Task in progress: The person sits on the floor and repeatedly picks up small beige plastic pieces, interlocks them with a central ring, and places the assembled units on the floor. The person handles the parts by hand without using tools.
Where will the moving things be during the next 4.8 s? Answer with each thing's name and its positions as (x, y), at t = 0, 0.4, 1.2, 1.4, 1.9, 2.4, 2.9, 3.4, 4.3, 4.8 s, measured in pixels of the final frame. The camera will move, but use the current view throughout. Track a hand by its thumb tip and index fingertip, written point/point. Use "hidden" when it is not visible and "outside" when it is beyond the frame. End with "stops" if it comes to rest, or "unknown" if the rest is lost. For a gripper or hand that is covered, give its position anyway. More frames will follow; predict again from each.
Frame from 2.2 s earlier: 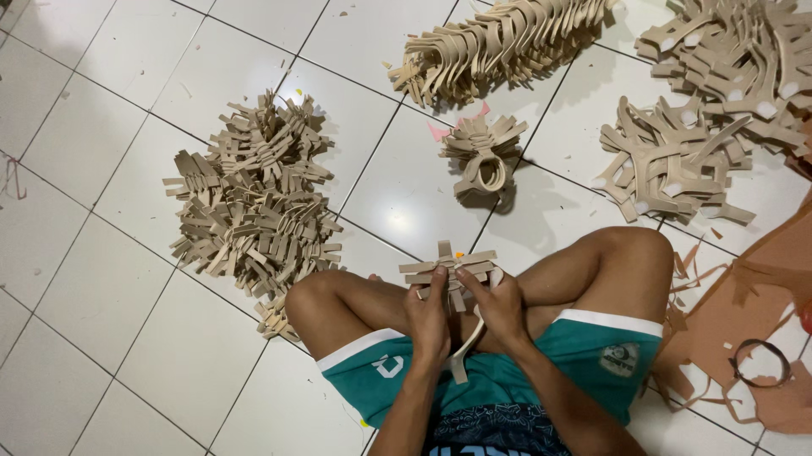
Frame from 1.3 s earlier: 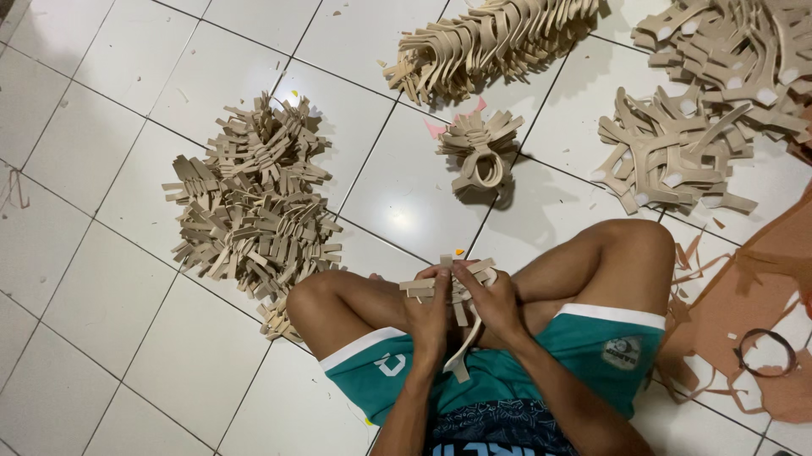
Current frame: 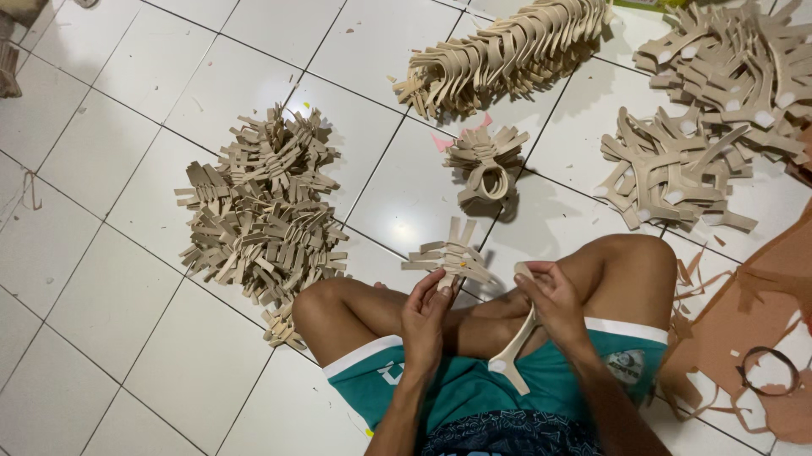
beige woven sandal upper: (450, 257) (455, 274) (480, 301) (473, 296) (477, 272) (487, 257) (467, 244) (465, 248) (479, 142) (493, 141)
beige forked ankle strap: (520, 337) (522, 379) (513, 366) (511, 365) (511, 354) (521, 338) (469, 299) (470, 300) (480, 177) (496, 174)
left hand: (446, 291)/(444, 272) (462, 314)/(455, 298) (476, 335)/(475, 321) (472, 334)/(469, 318) (466, 311)/(460, 300) (501, 336)/(506, 305) (471, 309)/(471, 301) (468, 296)/(471, 290) (427, 271)/(440, 262) (454, 271)/(462, 261)
right hand: (522, 278)/(524, 265) (481, 319)/(477, 299) (490, 338)/(491, 322) (487, 337)/(486, 323) (477, 328)/(475, 304) (519, 271)/(510, 272) (510, 263)/(491, 262) (487, 292)/(481, 282) (480, 160)/(484, 144) (612, 142)/(633, 122)

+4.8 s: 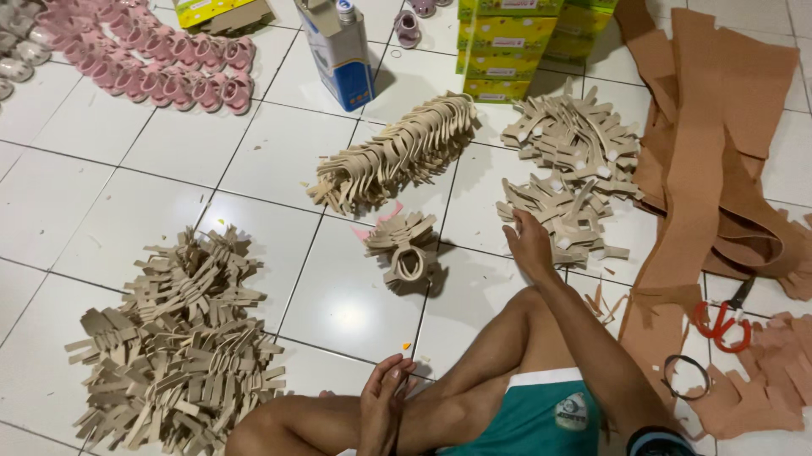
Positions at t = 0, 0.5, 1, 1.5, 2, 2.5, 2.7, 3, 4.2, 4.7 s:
beige forked ankle strap: hidden (564, 186) (522, 369) (442, 417) (448, 406) outside outside outside (484, 403) (480, 401)
beige woven sandal upper: hidden hidden hidden hidden (227, 354) (305, 343) (362, 348) (390, 356) (422, 411) (423, 408)
left hand: (396, 368)/(402, 354) (431, 347)/(427, 339) (467, 378)/(462, 373) (411, 418)/(399, 406) (247, 370)/(249, 348) (281, 366)/(280, 368) (350, 383)/(351, 374) (407, 404)/(399, 382) (427, 444)/(425, 427) (434, 443)/(429, 427)
right hand: (499, 223)/(510, 204) (545, 208)/(541, 182) (490, 391)/(484, 363) (425, 414)/(422, 399) (430, 404)/(427, 394) (434, 393)/(427, 391) (444, 391)/(436, 390) (448, 394)/(438, 386) (444, 446)/(440, 431) (444, 440)/(446, 427)

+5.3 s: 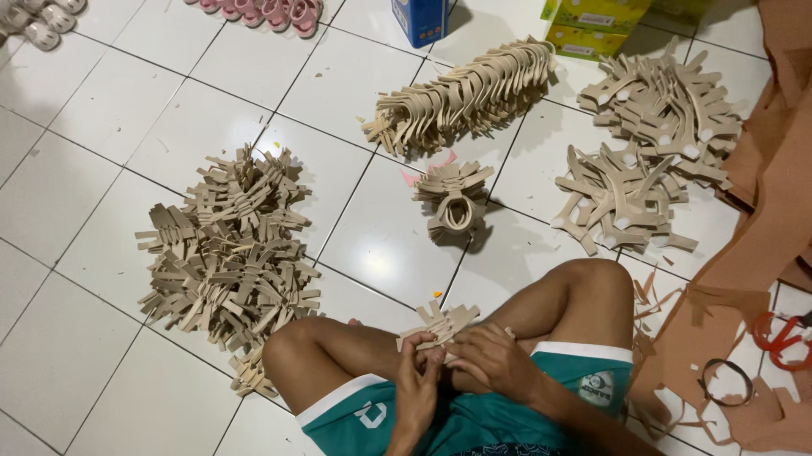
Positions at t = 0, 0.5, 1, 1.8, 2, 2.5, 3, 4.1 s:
beige forked ankle strap: (482, 348) (487, 376) (450, 355) (455, 339) (463, 348) (468, 356) (456, 211) (467, 202)
beige woven sandal upper: (441, 326) (448, 291) (440, 302) (449, 288) (443, 302) (438, 313) (452, 179) (459, 171)
left hand: (438, 350)/(434, 338) (480, 359)/(480, 329) (472, 364)/(473, 352) (452, 340)/(458, 334) (447, 343)/(460, 335) (444, 334)/(456, 341) (415, 315)/(423, 304) (482, 277)/(479, 266)
right hand: (457, 363)/(455, 344) (485, 311)/(475, 310) (474, 312)/(466, 315) (469, 334)/(465, 322) (475, 327)/(472, 317) (467, 333)/(459, 318) (464, 197)/(469, 182) (600, 209)/(598, 195)

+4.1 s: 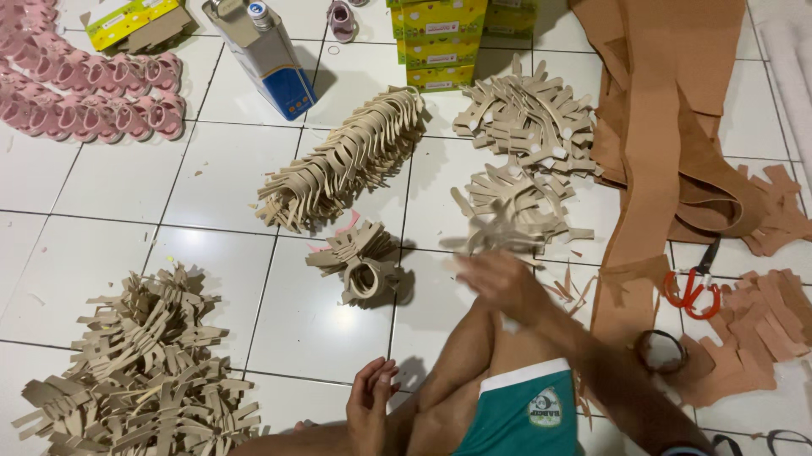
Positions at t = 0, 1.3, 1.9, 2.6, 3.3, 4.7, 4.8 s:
beige forked ankle strap: hidden outside outside outside (484, 391) (445, 432) (441, 404)
bunch of beige forked straps: (497, 234) hidden (454, 382) (497, 413) (611, 399) (538, 339) (550, 299)
left hand: (384, 374)/(382, 358) outside/(382, 409) (436, 392)/(438, 390) (469, 422)/(472, 417) (505, 412)/(499, 412) (442, 341)/(443, 332) (447, 306)/(446, 300)
right hand: (464, 281)/(457, 269) (442, 296)/(436, 290) (452, 403)/(441, 387) (503, 421)/(496, 418) (613, 395)/(609, 401) (547, 319)/(542, 306) (563, 275)/(559, 267)

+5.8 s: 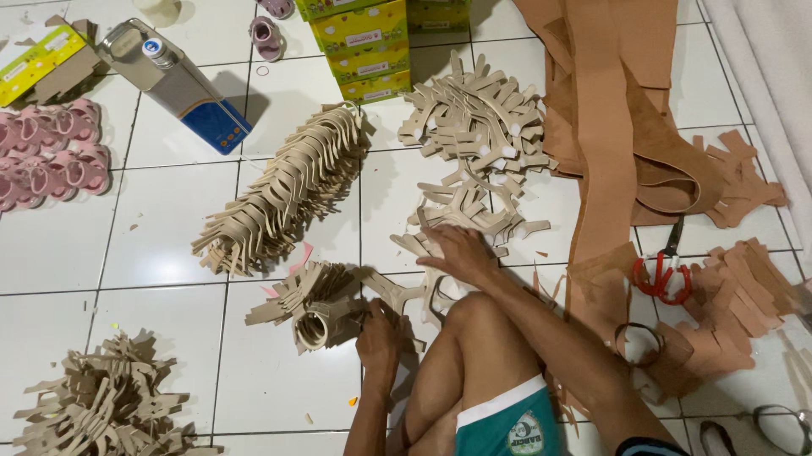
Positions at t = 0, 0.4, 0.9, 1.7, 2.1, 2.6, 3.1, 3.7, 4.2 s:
beige forked ankle strap: hidden hidden (399, 399) (394, 423) outside outside outside outside outside
beige forked strap piece: (393, 294) (393, 294) (390, 275) hidden hidden hidden hidden hidden hidden
bunch of beige forked straps: (438, 260) (436, 261) (430, 279) (428, 259) stops
left hand: (408, 313)/(377, 298) (398, 309)/(380, 309) (393, 300)/(379, 295) (375, 366)/(387, 362) outside outside outside outside outside
right hand: (414, 256)/(422, 218) (468, 248)/(479, 213) (436, 300)/(423, 265) (399, 427)/(389, 381) outside outside (401, 455)/(406, 451) outside outside

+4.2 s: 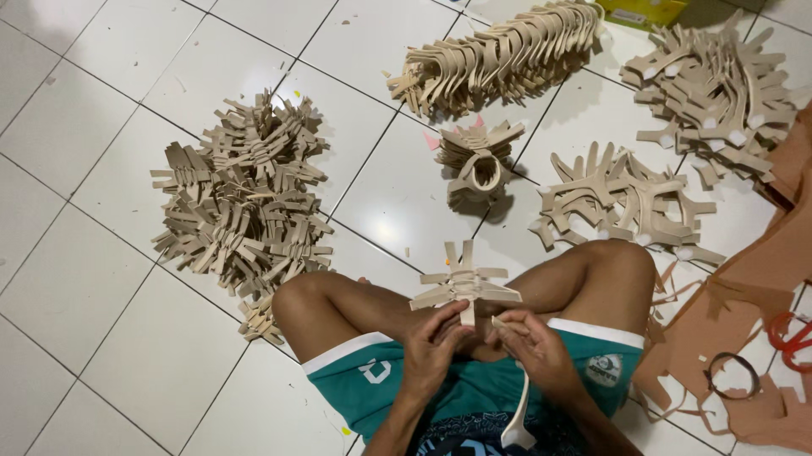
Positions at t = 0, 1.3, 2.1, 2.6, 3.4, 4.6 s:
beige forked ankle strap: (521, 399) (480, 315) (501, 363) (462, 313) (476, 324) (504, 315)
beige woven sandal upper: (463, 284) (459, 277) (460, 257) (454, 267) (451, 272) (457, 288)
left hand: (465, 330)/(464, 304) (463, 317)/(461, 303) (486, 339)/(500, 313) (464, 314)/(466, 307) (455, 313)/(478, 306) (498, 352)/(490, 319)
right hand: (505, 335)/(496, 324) (477, 327)/(473, 312) (503, 281)/(492, 277) (503, 288)/(482, 286) (489, 303)/(482, 287) (512, 299)/(500, 280)

